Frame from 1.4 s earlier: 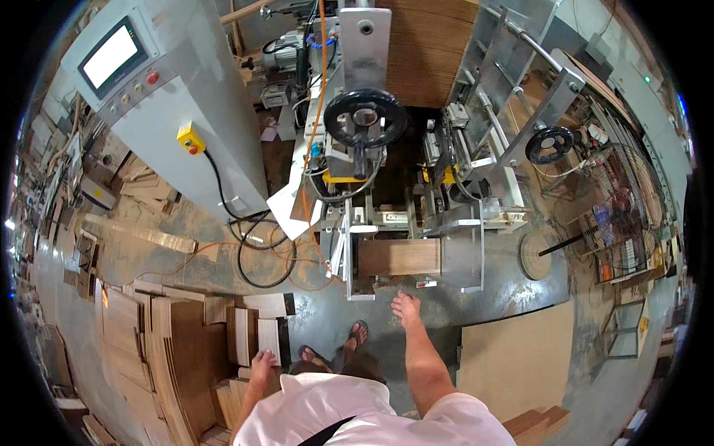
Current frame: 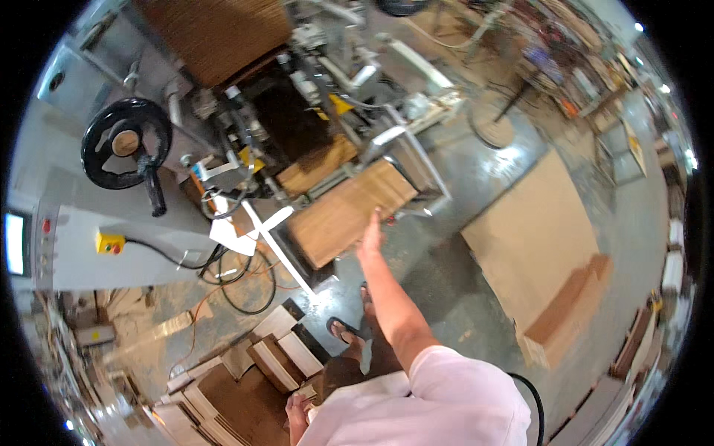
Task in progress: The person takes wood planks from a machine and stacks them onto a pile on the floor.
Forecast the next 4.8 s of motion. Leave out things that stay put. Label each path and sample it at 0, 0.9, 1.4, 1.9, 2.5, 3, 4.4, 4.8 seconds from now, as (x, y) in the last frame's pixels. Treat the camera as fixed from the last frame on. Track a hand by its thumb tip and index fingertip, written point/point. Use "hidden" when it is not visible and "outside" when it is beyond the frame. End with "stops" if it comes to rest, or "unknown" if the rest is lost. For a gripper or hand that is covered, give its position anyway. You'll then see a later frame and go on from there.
brown wood-grain plank: (350, 212) (432, 312) (544, 322) (567, 340) (525, 372) (527, 369) (527, 345) (531, 345)
brown wood-grain plank: hidden (429, 318) (542, 322) (556, 306) (560, 327) (561, 329) (566, 337) (566, 337)
left hand: (296, 393)/(299, 393) (396, 297)/(403, 298) (533, 300)/(523, 301) (562, 297)/(549, 299) (568, 320)/(561, 313) (567, 317)/(567, 310) (522, 334)/(521, 329) (522, 330)/(521, 324)
right hand: (378, 209)/(368, 216) (465, 309)/(439, 312) (559, 321)/(551, 326) (566, 354)/(560, 351) (525, 386)/(521, 384) (524, 381)/(521, 378) (529, 362)/(530, 352) (536, 364)/(535, 351)

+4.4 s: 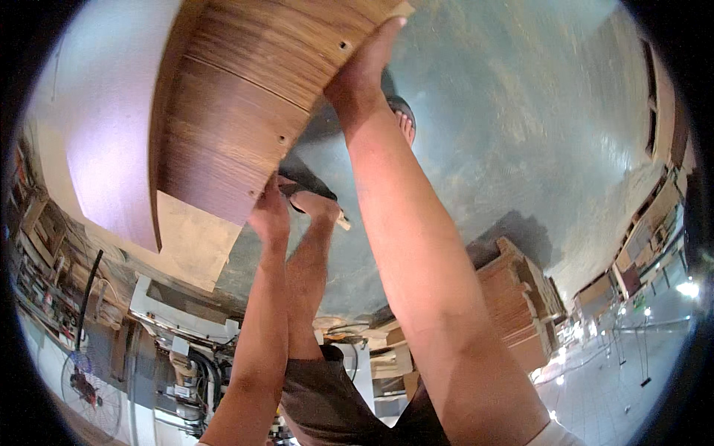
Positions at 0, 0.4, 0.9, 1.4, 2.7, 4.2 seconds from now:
brown wood-grain plank: (318, 111) (312, 86) (301, 88) (330, 91) (347, 111) (449, 204)
left hand: (279, 163)/(268, 161) (269, 166)/(256, 165) (273, 169)/(259, 167) (260, 203)/(246, 199) (267, 214)/(256, 207) (335, 325)/(337, 310)
right hand: (410, 29)/(363, 13) (422, 12)/outside (400, 6)/outside (431, 24)/(372, 11) (473, 27)/(394, 3) (569, 108)/(517, 89)

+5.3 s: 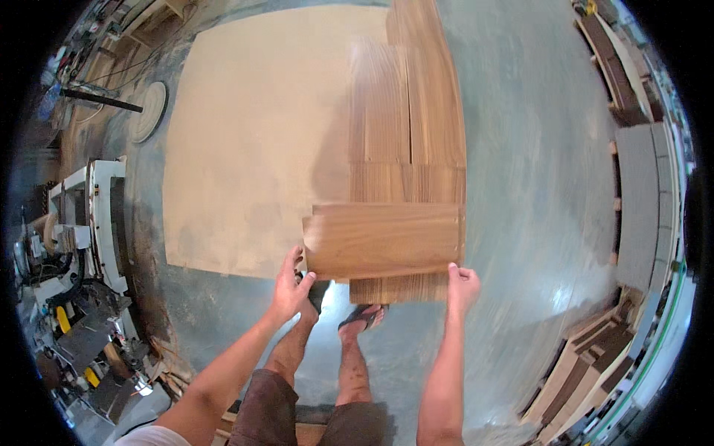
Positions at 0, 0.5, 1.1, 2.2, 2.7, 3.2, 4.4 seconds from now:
brown wood-grain plank: (383, 245) (394, 243) (309, 194) outside (351, 31) (357, 52) (363, 58)
brown wood-grain plank: (385, 212) (389, 212) (304, 153) outside (365, 20) (371, 45) hidden
left hand: (310, 273)/(297, 247) (335, 240)/(323, 223) (236, 179)/(226, 158) outside (348, 6)/(350, 5) (362, 25)/(365, 23) (361, 20)/(353, 28)
right hand: (447, 262)/(456, 267) (456, 239)/(460, 234) (405, 225)/(423, 217) (333, 18)/(358, 35) (358, 53)/(364, 69) (345, 74)/(348, 94) (362, 89)/(364, 94)

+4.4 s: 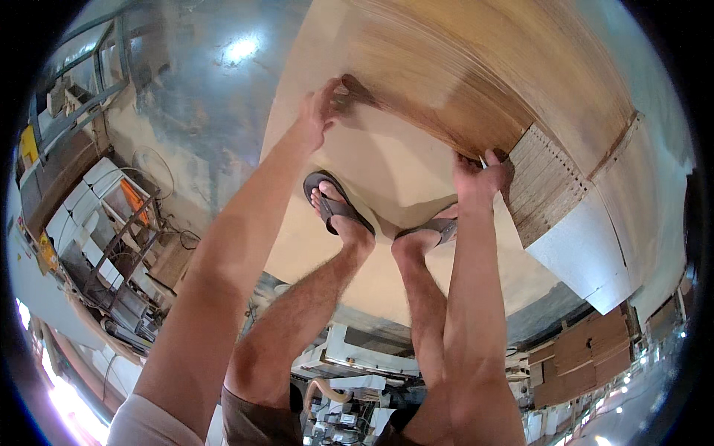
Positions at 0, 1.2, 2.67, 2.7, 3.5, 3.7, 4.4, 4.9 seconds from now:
brown wood-grain plank: (430, 109) (469, 112) (476, 108) (478, 109) (464, 123) (458, 120) (495, 127) (507, 143)
left hand: (338, 76)/(337, 83) (379, 62)/(352, 52) (358, 59)/(356, 71) (358, 59)/(355, 72) (362, 62)/(356, 65) (364, 60)/(354, 66) (384, 64)/(367, 59) (351, 83)/(310, 59)
right hand: (487, 149)/(483, 139) (444, 190)/(441, 184) (427, 218)/(439, 207) (427, 218)/(439, 208) (430, 217)/(437, 208) (430, 215)/(438, 207) (432, 218)/(441, 209) (448, 256)/(454, 243)

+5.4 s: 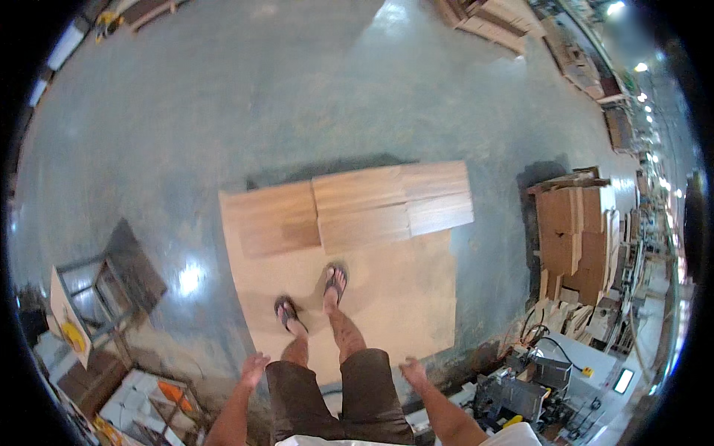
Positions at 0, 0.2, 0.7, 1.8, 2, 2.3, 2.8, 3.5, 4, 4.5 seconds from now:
left hand: (267, 356)/(260, 353) (242, 352)/(239, 344) (223, 324)/(221, 322) (462, 309)/(452, 308) (484, 296)/(475, 294) (538, 268)/(531, 265) (520, 284)/(515, 283) (551, 291)/(550, 290) (565, 349)/(560, 345) (559, 367)/(561, 363)
right hand: (398, 366)/(404, 357) (380, 390)/(383, 386) (383, 416)/(378, 415) (429, 411)/(430, 408) (448, 410)/(448, 407) (481, 389)/(481, 387) (499, 371)/(498, 369) (495, 407)/(488, 404) (522, 400)/(514, 399) (532, 397)/(527, 396)

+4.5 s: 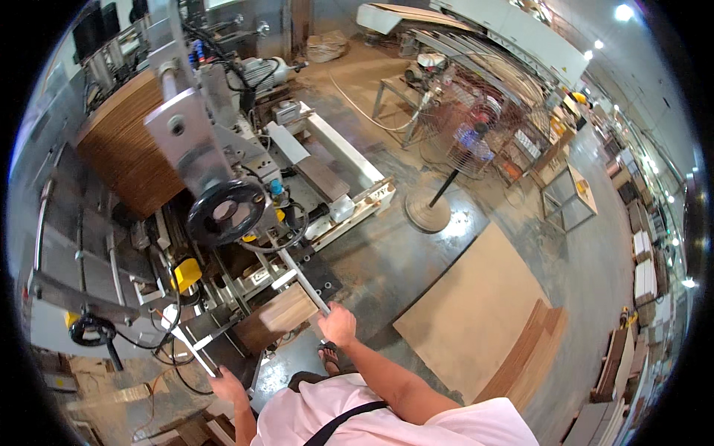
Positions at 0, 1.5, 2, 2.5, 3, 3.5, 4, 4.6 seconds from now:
right hand: (320, 314)/(328, 311) (322, 312)/(329, 309) (320, 312)/(328, 306) (329, 307)/(335, 304) (331, 305)/(337, 303) (334, 301)/(342, 295) (330, 301)/(336, 298) (327, 303)/(333, 300)

